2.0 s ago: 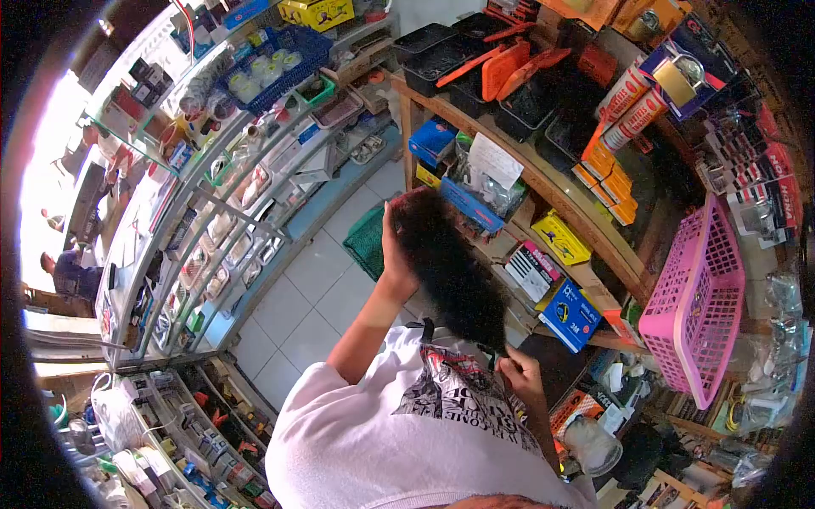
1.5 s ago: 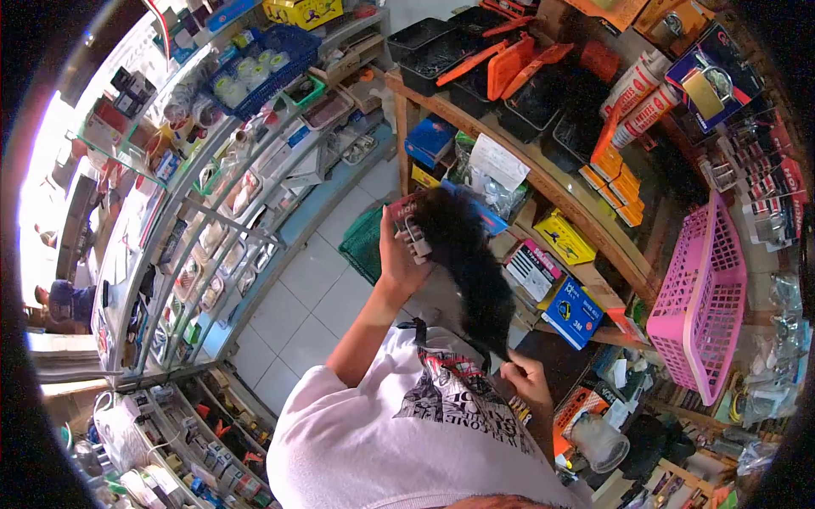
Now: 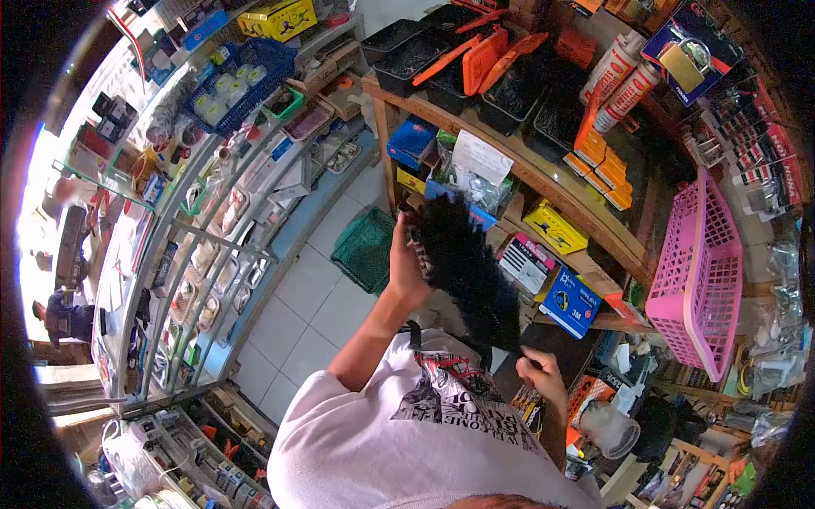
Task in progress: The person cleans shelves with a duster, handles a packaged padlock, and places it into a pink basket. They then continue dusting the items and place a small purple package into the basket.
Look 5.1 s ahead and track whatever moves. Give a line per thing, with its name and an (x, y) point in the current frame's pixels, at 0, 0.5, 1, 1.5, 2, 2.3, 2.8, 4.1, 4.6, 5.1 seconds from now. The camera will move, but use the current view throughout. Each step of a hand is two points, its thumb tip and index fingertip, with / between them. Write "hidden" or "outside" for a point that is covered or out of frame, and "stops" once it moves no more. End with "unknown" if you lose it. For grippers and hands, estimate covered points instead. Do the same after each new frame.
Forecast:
black feather duster with pink handle: (471, 280) (470, 274) (473, 252) (463, 255) (458, 267) (445, 281) (476, 260) (468, 265) (469, 277) (472, 274)
padlock in red HONA blister pack: (419, 247) (433, 256) (446, 264) (440, 244) (434, 224) (431, 212) (424, 224) hidden (417, 220) (424, 211)
left hand: (407, 211)/(454, 203) (420, 225)/(466, 219) (429, 231)/(471, 232) (434, 235)/(480, 233) (402, 198)/(436, 183) (411, 191)/(443, 186) (403, 200)/(448, 187) (399, 196)/(446, 188) (389, 195)/(435, 186) (403, 197)/(451, 187)
right hand: (521, 357)/(518, 366) (518, 356)/(514, 358) (506, 340)/(496, 338) (501, 346)/(492, 347) (502, 362)/(499, 364) (515, 362)/(509, 340) (517, 361)/(517, 334) (519, 362)/(511, 340) (522, 360)/(517, 371) (516, 356)/(515, 372)

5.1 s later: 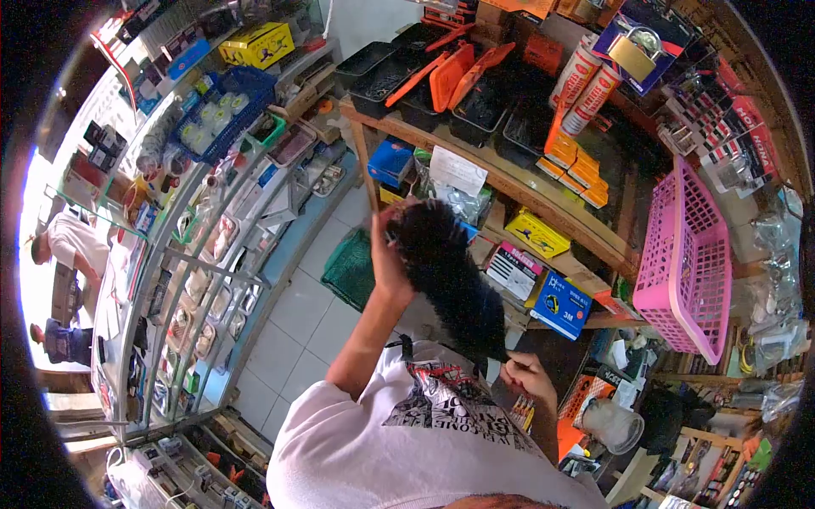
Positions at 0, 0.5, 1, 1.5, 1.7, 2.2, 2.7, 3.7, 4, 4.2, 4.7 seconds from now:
black feather duster with pink handle: (456, 284) (426, 295) (432, 291) (447, 287) (444, 290) (450, 264) (440, 284) (465, 276) (453, 299) (465, 276) (471, 274)
padlock in red HONA blister pack: (402, 227) (390, 221) (382, 214) (390, 219) (392, 217) (409, 217) (427, 216) (417, 245) (434, 226) (432, 218) (428, 196)
left hand: (381, 215)/(426, 201) (354, 213)/(394, 192) (341, 203)/(388, 181) (369, 206)/(402, 195) (367, 205)/(406, 193) (415, 224)/(457, 212) (411, 216)/(442, 205) (407, 215)/(426, 201) (409, 212)/(433, 201) (417, 215)/(436, 205) (385, 176)/(441, 170)
right hand: (506, 360)/(507, 376) (489, 365)/(480, 363) (496, 364)/(492, 348) (504, 367)/(504, 349) (505, 369)/(504, 353) (499, 359)/(498, 342) (507, 362)/(501, 347) (509, 363)/(503, 349) (513, 367)/(506, 353) (517, 367)/(507, 352) (515, 362)/(508, 347)

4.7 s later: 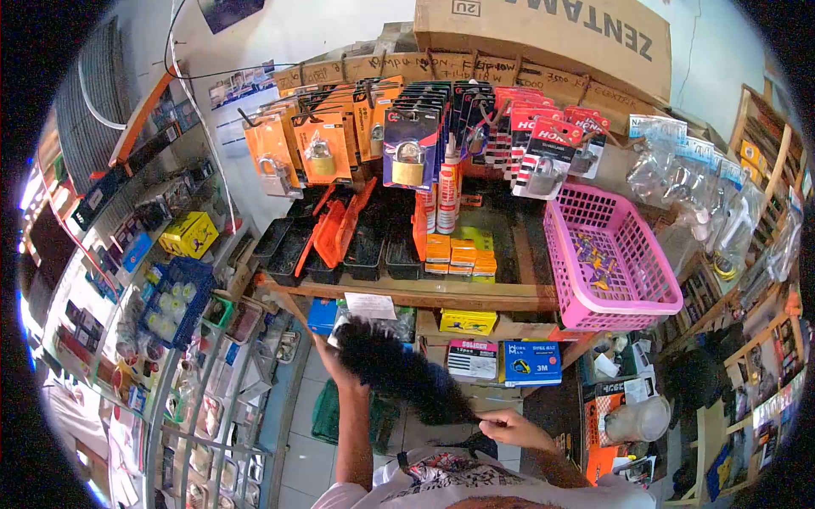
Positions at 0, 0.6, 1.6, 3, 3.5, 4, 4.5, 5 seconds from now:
black feather duster with pink handle: (410, 378) (424, 372) (441, 352) (429, 342) (407, 359) (406, 363) (397, 376) (402, 374)
padlock in red HONA blister pack: (346, 335) (368, 313) (369, 323) (357, 315) hidden hidden hidden hidden
left hand: (310, 331)/(348, 312) (339, 315)/(378, 299) (339, 316)/(371, 300) (358, 317)/(393, 298) (334, 323)/(364, 305) (363, 318)/(382, 318) (342, 336)/(376, 319) (316, 340)/(354, 316)
right hand: (480, 428)/(472, 420) (503, 422)/(496, 405) (513, 420)/(502, 404) (497, 405)/(487, 389) (476, 410)/(473, 417) (468, 416)/(464, 429) (472, 415)/(466, 417) (490, 416)/(482, 417)

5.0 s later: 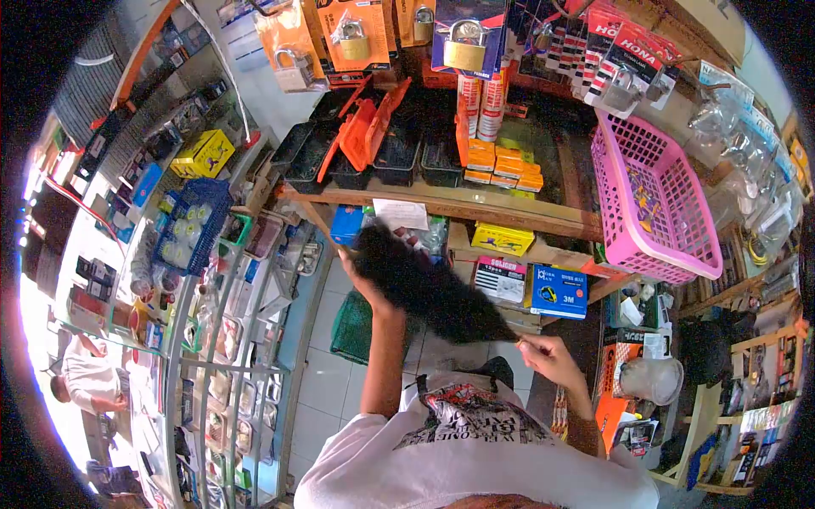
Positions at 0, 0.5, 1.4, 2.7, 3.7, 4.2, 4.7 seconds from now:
black feather duster with pink handle: (433, 293) (452, 278) (476, 307) (488, 318) (470, 273) (457, 273) (450, 285)
padlock in red HONA blister pack: hidden (385, 264) (388, 247) (429, 248) (402, 219) (413, 218) hidden
left hand: (339, 253)/(384, 224) (341, 248)/(388, 220) (343, 248)/(390, 222) (388, 242)/(433, 224) (395, 241)/(433, 214) (387, 245)/(422, 225) (382, 248)/(416, 225)
right hand: (522, 348)/(513, 349) (528, 351)/(519, 353) (562, 360)/(555, 364) (582, 361)/(573, 362) (548, 336)/(543, 349) (538, 326)/(531, 333) (538, 338)/(531, 344)

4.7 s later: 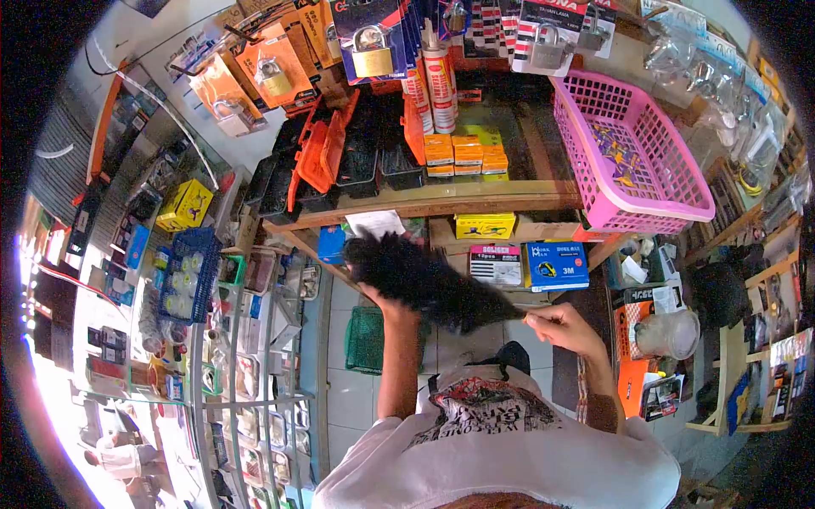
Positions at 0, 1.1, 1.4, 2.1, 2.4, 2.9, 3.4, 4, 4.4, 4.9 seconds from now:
black feather duster with pink handle: (433, 284) (437, 269) (425, 272) (373, 283) (378, 316) (376, 323) (382, 330) (374, 332) (383, 332) (398, 335)
padlock in red HONA blister pack: hidden hidden hidden hidden hidden hidden (296, 327) (298, 320) (299, 315) (316, 310)
left hand: (354, 264)/(382, 234) (344, 258)/(372, 226) (340, 263)/(371, 232) (346, 298)/(377, 265) (282, 327)/(308, 285) (282, 338)/(310, 297) (273, 343)/(299, 300) (280, 334)/(306, 293) (279, 331)/(308, 290) (282, 327)/(311, 289)
right hand: (531, 319)/(526, 327) (528, 318)/(526, 328) (512, 323)/(510, 337) (447, 323)/(457, 337) (464, 348)/(477, 357) (458, 345)/(473, 358) (469, 348)/(481, 361) (461, 348)/(478, 360) (472, 347)/(487, 358) (491, 342)/(497, 354)

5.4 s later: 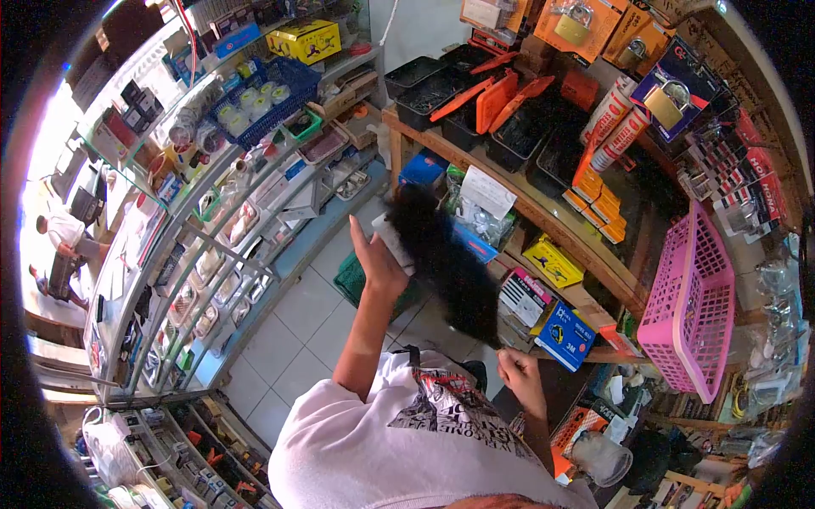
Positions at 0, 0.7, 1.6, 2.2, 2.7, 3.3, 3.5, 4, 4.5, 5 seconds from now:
black feather duster with pink handle: (453, 270) (416, 269) (403, 299) (520, 250) (577, 244) (651, 251) (658, 247) (677, 271) (765, 299) (765, 299)
padlock in red HONA blister pack: (393, 242) (377, 249) (332, 285) (367, 305) (363, 329) (397, 303) (411, 293) (479, 271) (548, 275) (716, 320)
left hand: (353, 216)/(407, 202) (331, 227)/(384, 209) (289, 274)/(323, 252) (336, 298)/(348, 295) (334, 325)/(349, 318) (373, 293)/(387, 288) (391, 282)/(400, 271) (469, 254)/(481, 247) (549, 263)/(555, 252) (718, 323)/(724, 301)
right hand: (499, 357)/(491, 365) (486, 351)/(489, 368) (503, 347)/(503, 358) (546, 342)/(535, 339) (570, 328)/(557, 321) (618, 321)/(604, 307) (632, 305)/(621, 293) (632, 320)/(628, 309) (639, 400)/(650, 364) (705, 349)/(714, 326)

